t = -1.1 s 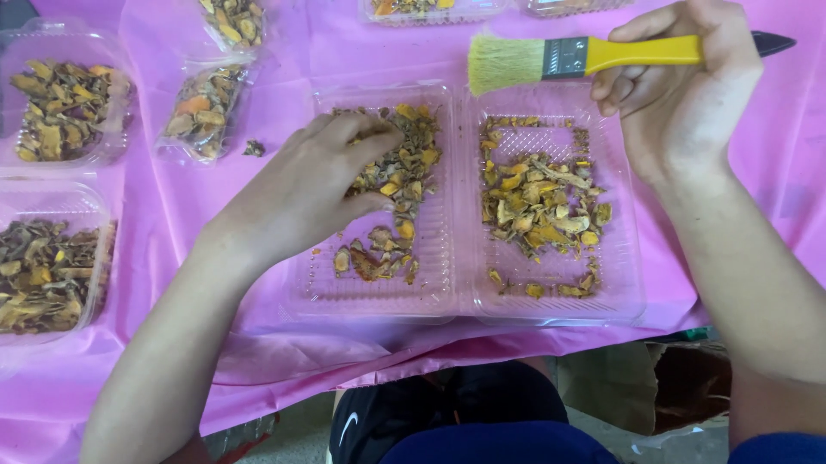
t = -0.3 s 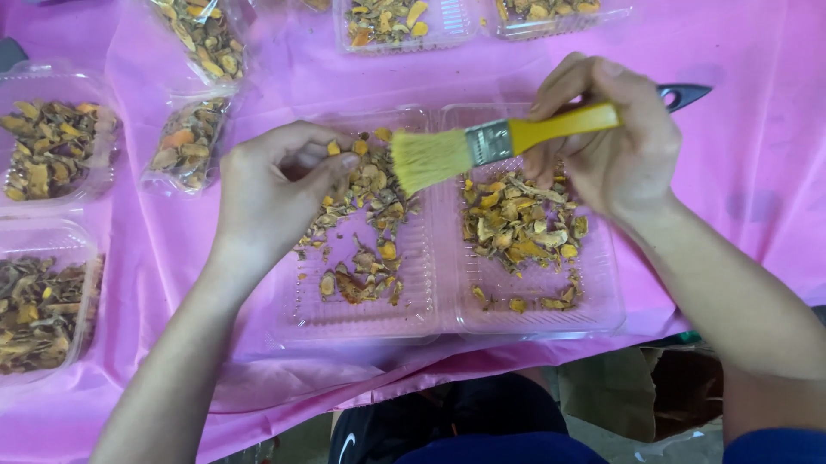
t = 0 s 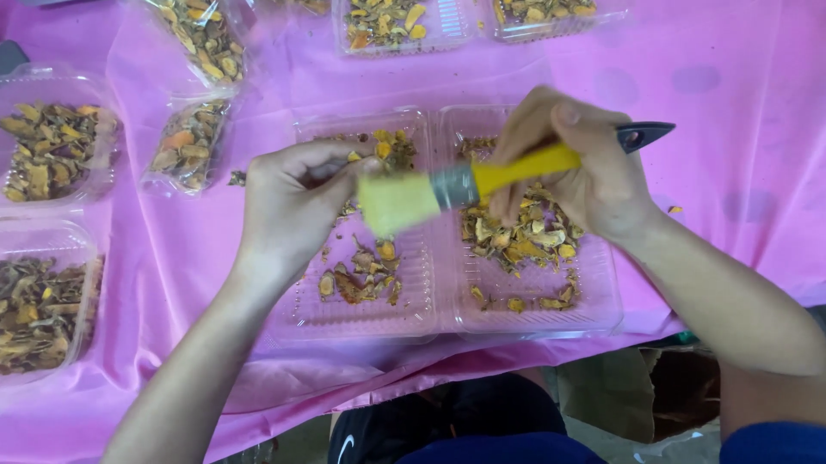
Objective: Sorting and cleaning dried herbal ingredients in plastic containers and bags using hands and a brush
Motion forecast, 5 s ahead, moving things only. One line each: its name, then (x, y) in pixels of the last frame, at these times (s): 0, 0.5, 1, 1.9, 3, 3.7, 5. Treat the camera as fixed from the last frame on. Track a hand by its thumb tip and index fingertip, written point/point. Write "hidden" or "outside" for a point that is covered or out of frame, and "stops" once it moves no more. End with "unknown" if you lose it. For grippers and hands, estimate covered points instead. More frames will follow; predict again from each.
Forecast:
yellow-handled paintbrush: (503, 175) (507, 166) (518, 118) (605, 44) (519, 133) (571, 59) (604, 68)
small orange dried herb slice: (356, 157) (349, 147) (381, 131) hidden hidden hidden hidden
small yellow-brown dried herb piece: hidden hidden hidden hidden (377, 159) (360, 151) hidden
left hand: (365, 173)/(375, 144) (358, 156)/(368, 136) (376, 150)/(377, 132) (344, 177)/(350, 159) (369, 179)/(371, 160) (360, 170)/(362, 150) (372, 205)/(370, 211)
right hand: (556, 116)/(509, 146) (573, 103)/(521, 142) (572, 74)/(518, 115) (676, 10)/(605, 30) (571, 77)/(525, 112) (625, 17)/(575, 44) (654, 15)/(598, 54)

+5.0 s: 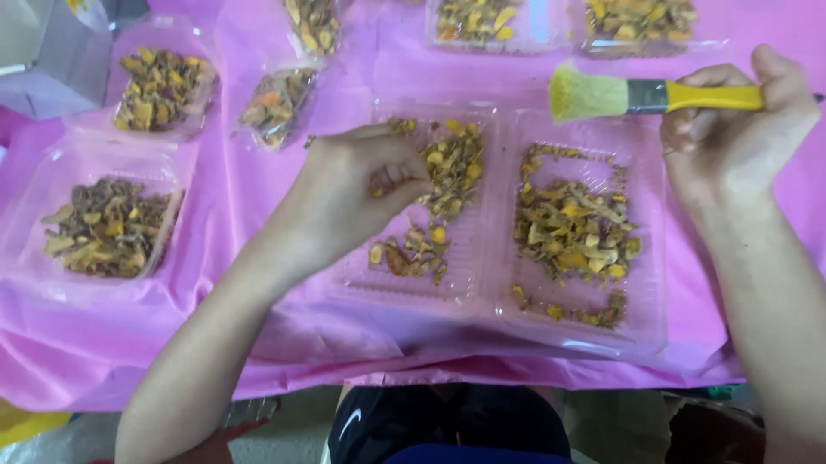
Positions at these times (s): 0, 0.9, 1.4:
yellow-handled paintbrush: (689, 97) (689, 96) (673, 102)
left hand: (431, 188)/(428, 192) (458, 209)/(473, 131) (443, 183)/(457, 166)

